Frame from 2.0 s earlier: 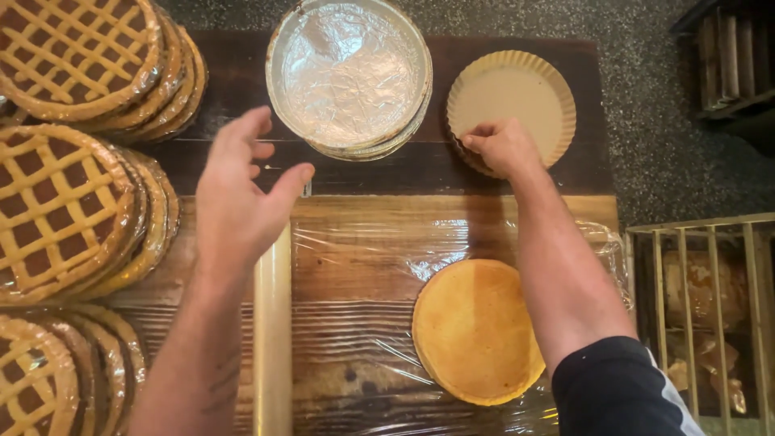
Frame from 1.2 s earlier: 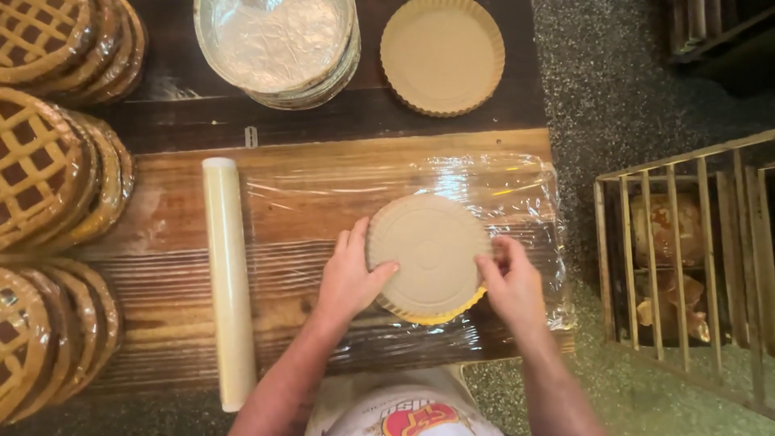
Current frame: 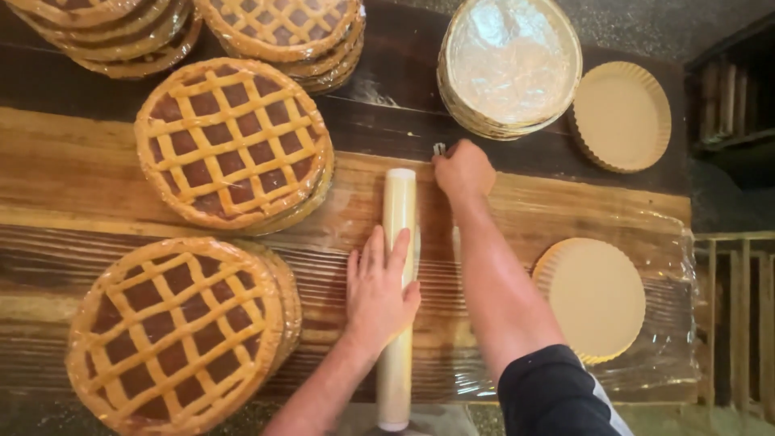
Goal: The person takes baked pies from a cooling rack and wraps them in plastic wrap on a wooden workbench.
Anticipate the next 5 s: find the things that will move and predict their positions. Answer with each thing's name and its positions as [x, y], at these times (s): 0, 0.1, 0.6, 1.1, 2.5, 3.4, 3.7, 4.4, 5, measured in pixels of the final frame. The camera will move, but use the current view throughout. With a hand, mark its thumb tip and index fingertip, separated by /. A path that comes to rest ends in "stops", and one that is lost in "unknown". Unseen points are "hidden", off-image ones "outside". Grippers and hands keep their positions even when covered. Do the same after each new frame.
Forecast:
roll of plastic wrap: [397, 299] [392, 302] [389, 295] [382, 284] [367, 260] stops
small razor blade: [440, 150] [443, 171] [455, 251] [469, 339] [452, 168] stops
sheet of clear plastic wrap: [563, 297] [563, 297] [563, 297] [563, 297] [563, 297] [582, 303] [582, 300] [596, 299] [595, 303]
left hand: [415, 289]/[406, 233] [409, 289]/[405, 234] [403, 286]/[410, 243] [396, 281]/[404, 237] [423, 245]/[439, 212] [418, 232]/[451, 198] [478, 343]/[535, 294] [609, 227]/[601, 224] [657, 215]/[653, 203]
right hand: [436, 161]/[449, 161] [443, 163]/[451, 161] [456, 207]/[460, 208] [434, 352]/[443, 366] [483, 204]/[474, 181] [454, 388]/[462, 385] [504, 378]/[506, 383] [600, 381]/[604, 372] [696, 388]/[702, 382]

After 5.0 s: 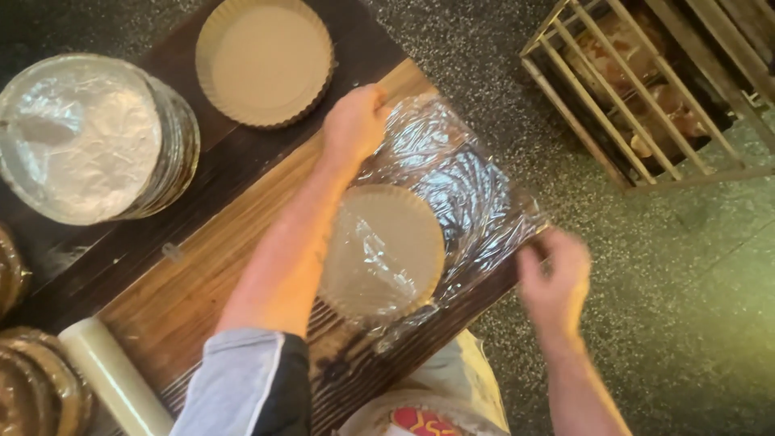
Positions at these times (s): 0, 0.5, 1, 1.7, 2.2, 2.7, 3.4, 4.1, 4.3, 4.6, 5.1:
sheet of clear plastic wrap: [421, 224] [421, 226] [377, 257] [375, 262] [374, 258] [376, 255] [375, 261] [372, 260] [370, 261] [379, 261] [384, 259]
left hand: [385, 109]/[382, 96] [395, 114]/[413, 102] [312, 203]/[327, 201] [410, 253]/[381, 216] [416, 249]/[380, 211] [417, 250]/[380, 211] [337, 195]/[344, 187] [302, 228]/[303, 223] [320, 228]/[319, 225] [359, 253]/[349, 237] [426, 302]/[372, 241]
right hand: [525, 251]/[537, 233] [545, 250]/[535, 251] [408, 355]/[400, 341] outside [347, 181]/[368, 171] [353, 189]/[358, 183] [355, 242]/[346, 219] [354, 244]/[326, 227] [355, 245]/[327, 226] [358, 248]/[331, 230] [442, 269]/[455, 272]

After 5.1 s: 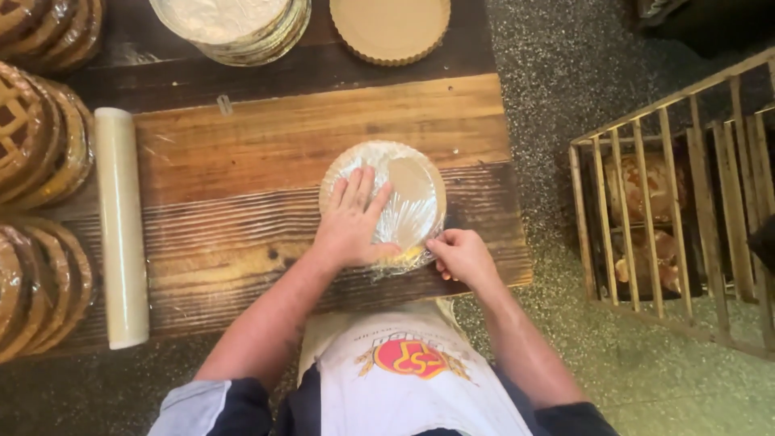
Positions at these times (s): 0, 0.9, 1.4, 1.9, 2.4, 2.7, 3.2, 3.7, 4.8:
lattice-topped jam pie: [383, 202] [383, 202] [383, 202] [381, 204] [447, 216] [319, 206] outside outside outside
sheet of clear plastic wrap: [387, 208] [382, 209] [377, 200] [375, 202] [441, 215] [305, 208] outside outside outside
small stack of wrapped lattice pies: [14, 291] [14, 291] [14, 291] [14, 291] [14, 291] [14, 291] [14, 291] [14, 291] [37, 271]
left hand: [402, 258]/[389, 187] [373, 274]/[382, 229] [378, 252]/[376, 246] [360, 188]/[331, 167] [413, 219]/[403, 151] [243, 210]/[258, 191] outside outside outside
right hand: [428, 242]/[436, 252] [397, 217]/[389, 205] [369, 262]/[372, 258] [361, 223]/[390, 181] [396, 224]/[423, 164] [318, 208]/[330, 169] [224, 192]/[221, 163] [230, 198]/[232, 161] outside/[20, 251]

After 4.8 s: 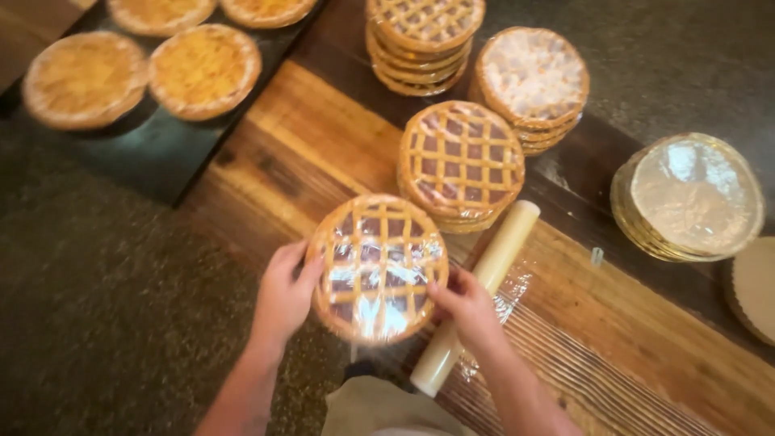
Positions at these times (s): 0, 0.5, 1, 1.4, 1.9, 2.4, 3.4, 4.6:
roll of plastic wrap: [476, 298] [476, 298] [476, 298] [476, 298] [476, 298] [476, 298] [456, 294] outside
small stack of wrapped lattice pies: [377, 268] [509, 136] [543, 80] [543, 80] [543, 80] [543, 80] [543, 80] hidden
small stack of wrapped lattice pies: hidden [376, 266] [376, 266] [372, 269] [410, 214] [453, 145] [453, 145] hidden
left hand: [320, 259]/[315, 244] [454, 70]/[462, 82] [468, 68]/[465, 61] [328, 250]/[327, 253] [357, 172]/[364, 177] [381, 214]/[380, 197] [457, 404]/[453, 391] outside
right hand: [422, 288]/[428, 275] [551, 165]/[559, 153] [581, 117]/[582, 121] [418, 269]/[428, 274] [474, 215]/[475, 206] [562, 207]/[560, 203] [542, 248]/[538, 222] outside

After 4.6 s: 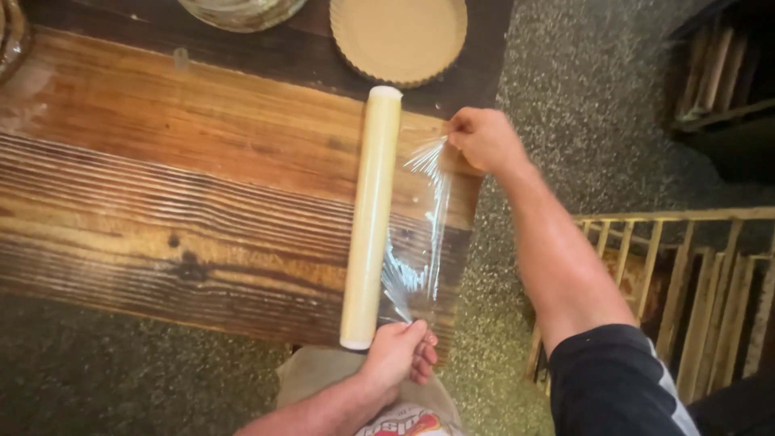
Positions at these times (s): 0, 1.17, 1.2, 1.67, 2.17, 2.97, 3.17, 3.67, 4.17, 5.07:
roll of plastic wrap: [371, 218] [431, 228] [431, 228] [432, 227] [307, 211] [105, 162] [121, 164] [130, 163] [122, 173] [43, 190]
left hand: [426, 327]/[435, 343] [433, 257]/[432, 197] [434, 257]/[433, 197] [440, 264]/[430, 202] [227, 204]/[215, 198] [125, 207]/[76, 171] [138, 203]/[89, 169] [133, 206]/[90, 171] [132, 206]/[93, 170] [131, 235]/[101, 176]
right hand: [456, 137]/[449, 134] [510, 151]/[520, 133] [517, 143]/[530, 123] [512, 151]/[495, 124] [509, 147]/[500, 128] [512, 146]/[501, 127] [514, 146]/[502, 127] [543, 165]/[516, 136] [545, 183]/[513, 151] [368, 170]/[426, 132]

